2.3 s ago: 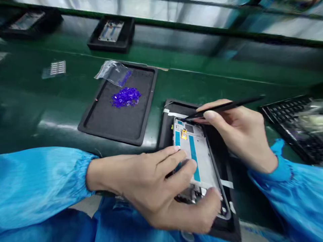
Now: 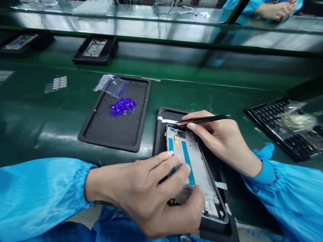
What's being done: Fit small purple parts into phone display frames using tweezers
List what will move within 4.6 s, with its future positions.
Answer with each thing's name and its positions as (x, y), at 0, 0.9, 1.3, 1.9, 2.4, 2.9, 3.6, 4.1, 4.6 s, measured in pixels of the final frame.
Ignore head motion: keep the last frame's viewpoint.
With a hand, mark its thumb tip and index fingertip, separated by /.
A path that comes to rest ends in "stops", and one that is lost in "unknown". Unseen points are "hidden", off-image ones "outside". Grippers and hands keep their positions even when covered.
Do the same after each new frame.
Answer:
black tweezers: (202, 120) (209, 114) (201, 122) (270, 93) (296, 109) (271, 120) (209, 121) (218, 124) (218, 124)
phone display frame: (193, 168) (185, 167) (184, 166) (187, 169) (192, 110) (187, 56) (171, 52) stops
black tray with white tape: (194, 171) (194, 171) (194, 171) (196, 176) (203, 117) (194, 60) (176, 53) stops
left hand: (183, 199)/(194, 189) (181, 213)/(181, 179) (179, 209)/(178, 179) (167, 210)/(157, 211) (177, 144)/(168, 134) (180, 76)/(177, 71) (191, 211)/(204, 196) unknown
right hand: (188, 122)/(181, 123) (194, 117)/(188, 117) (188, 123)/(181, 122) (248, 90)/(238, 92) (284, 104)/(249, 105) (267, 121)/(234, 117) (201, 118)/(192, 119) (208, 125)/(201, 129) (206, 124)/(198, 126)

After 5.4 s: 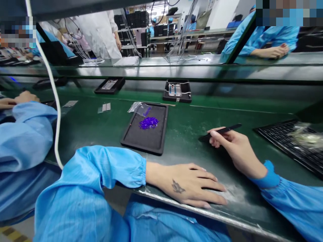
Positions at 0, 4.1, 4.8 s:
left hand: (212, 208)/(224, 200) (139, 133)/(152, 129) (140, 134)/(152, 132)

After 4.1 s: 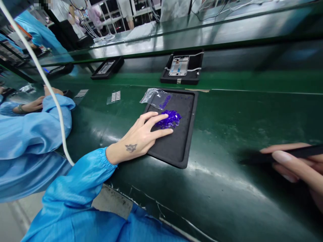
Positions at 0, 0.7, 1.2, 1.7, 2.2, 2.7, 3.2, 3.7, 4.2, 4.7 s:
black tweezers: hidden hidden (228, 123) (192, 114) (194, 118) (193, 119) (196, 116) (200, 111) stops
left hand: (153, 133)/(171, 129) (154, 135)/(171, 134) (213, 230)/(215, 219) (214, 223)/(217, 220) (210, 220)/(214, 219) (208, 218)/(212, 217) (206, 216)/(206, 214) (208, 218)/(206, 216) (204, 215)/(205, 214) (204, 214)/(205, 214)

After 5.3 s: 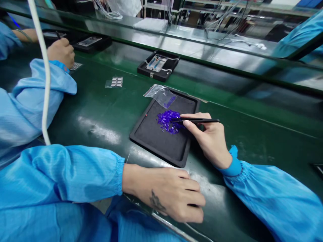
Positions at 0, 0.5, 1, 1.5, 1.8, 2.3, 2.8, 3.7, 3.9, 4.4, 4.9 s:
black tweezers: (195, 120) (193, 119) (184, 123) (187, 119) (179, 123) (192, 119) (197, 116) (200, 117) (204, 117) (206, 116) (209, 114)
right hand: (183, 121)/(180, 116) (180, 120)/(176, 116) (173, 124)/(169, 118) (174, 119)/(171, 114) (168, 124)/(165, 118) (180, 119)/(177, 116) (185, 116)/(182, 111) (188, 117)/(184, 115) (191, 116)/(187, 114) (194, 114)/(190, 115) (198, 112)/(195, 112)

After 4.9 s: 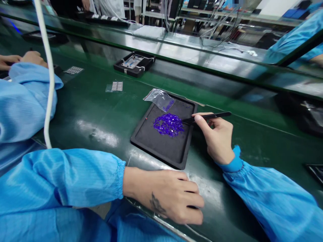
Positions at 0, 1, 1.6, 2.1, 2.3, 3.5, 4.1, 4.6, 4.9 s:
black tweezers: (206, 118) (313, 209) (309, 210) outside outside (289, 163) (295, 165) (307, 167) outside
phone display frame with yellow tab: hidden outside outside outside outside (235, 223) stops
left hand: (195, 211)/(192, 211) (222, 180)/(217, 175) (312, 142)/(319, 133) (260, 145)/(262, 143) (208, 219)/(210, 218) (171, 129)/(170, 130) (175, 133)/(172, 135) (179, 129)/(181, 132) (228, 157)/(223, 154)
right hand: (195, 115)/(193, 115) (303, 198)/(270, 184) (293, 206)/(282, 212) outside outside (283, 161)/(261, 152) (286, 162)/(263, 153) (284, 159)/(265, 152) (299, 165)/(279, 154)

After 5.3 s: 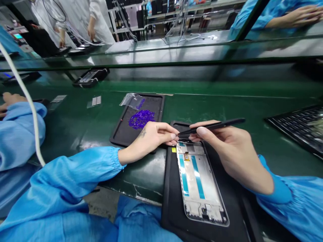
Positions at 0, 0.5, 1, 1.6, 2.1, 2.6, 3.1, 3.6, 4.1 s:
black tweezers: (211, 127) (207, 129) (205, 127) (213, 124) (212, 125) (210, 131) (208, 132) stops
phone display frame with yellow tab: (200, 180) (200, 180) (200, 180) (198, 179) (198, 178) (207, 183) (208, 185) stops
left hand: (178, 136)/(179, 134) (176, 138)/(179, 135) (174, 132)/(179, 131) (202, 239)/(199, 201) (195, 223)/(208, 193) (204, 240)/(201, 194) (194, 214)/(199, 198) (195, 210)/(197, 196) (197, 219)/(199, 199)
right hand: (195, 127)/(190, 127) (191, 129)/(188, 129) (191, 127)/(189, 128) (200, 123)/(197, 126) (199, 124)/(197, 128) (197, 132)/(194, 134) (196, 134)/(192, 137) (195, 135)/(189, 137) (196, 136)/(189, 138)

